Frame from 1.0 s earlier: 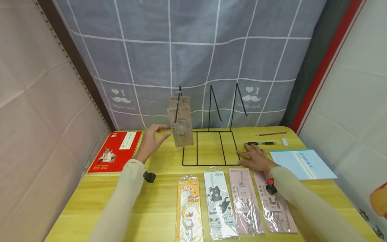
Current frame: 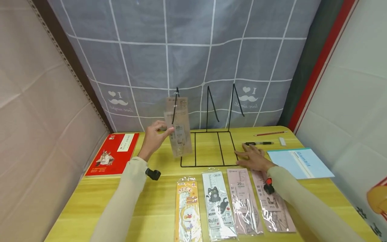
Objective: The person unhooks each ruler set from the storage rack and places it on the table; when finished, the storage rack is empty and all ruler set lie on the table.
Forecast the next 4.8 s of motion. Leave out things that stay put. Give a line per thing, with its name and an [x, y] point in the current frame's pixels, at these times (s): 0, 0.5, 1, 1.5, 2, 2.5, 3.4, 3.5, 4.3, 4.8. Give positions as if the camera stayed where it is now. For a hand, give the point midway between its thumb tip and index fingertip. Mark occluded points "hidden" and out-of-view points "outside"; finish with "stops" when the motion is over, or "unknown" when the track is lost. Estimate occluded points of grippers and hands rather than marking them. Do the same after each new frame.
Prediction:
pink packaged ruler set with label: [179, 134] [178, 145] [177, 154] [175, 165] [159, 201] [153, 209] stops
left hand: [171, 129] [170, 141] [168, 151] [166, 164] [151, 193] [146, 201] [146, 204] [146, 204] [156, 164] [162, 137]

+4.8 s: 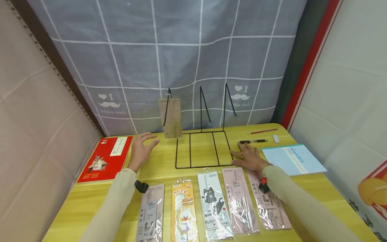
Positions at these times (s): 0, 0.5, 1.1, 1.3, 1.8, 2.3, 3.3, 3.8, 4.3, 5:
plain pink packaged ruler set: [171, 118] [171, 118] [173, 119] [173, 119] [174, 127] [173, 135] [172, 147] [169, 156] [164, 162] [150, 148]
left hand: [156, 139] [159, 119] [162, 119] [162, 120] [163, 127] [162, 136] [161, 148] [158, 158] [153, 163] [141, 144]

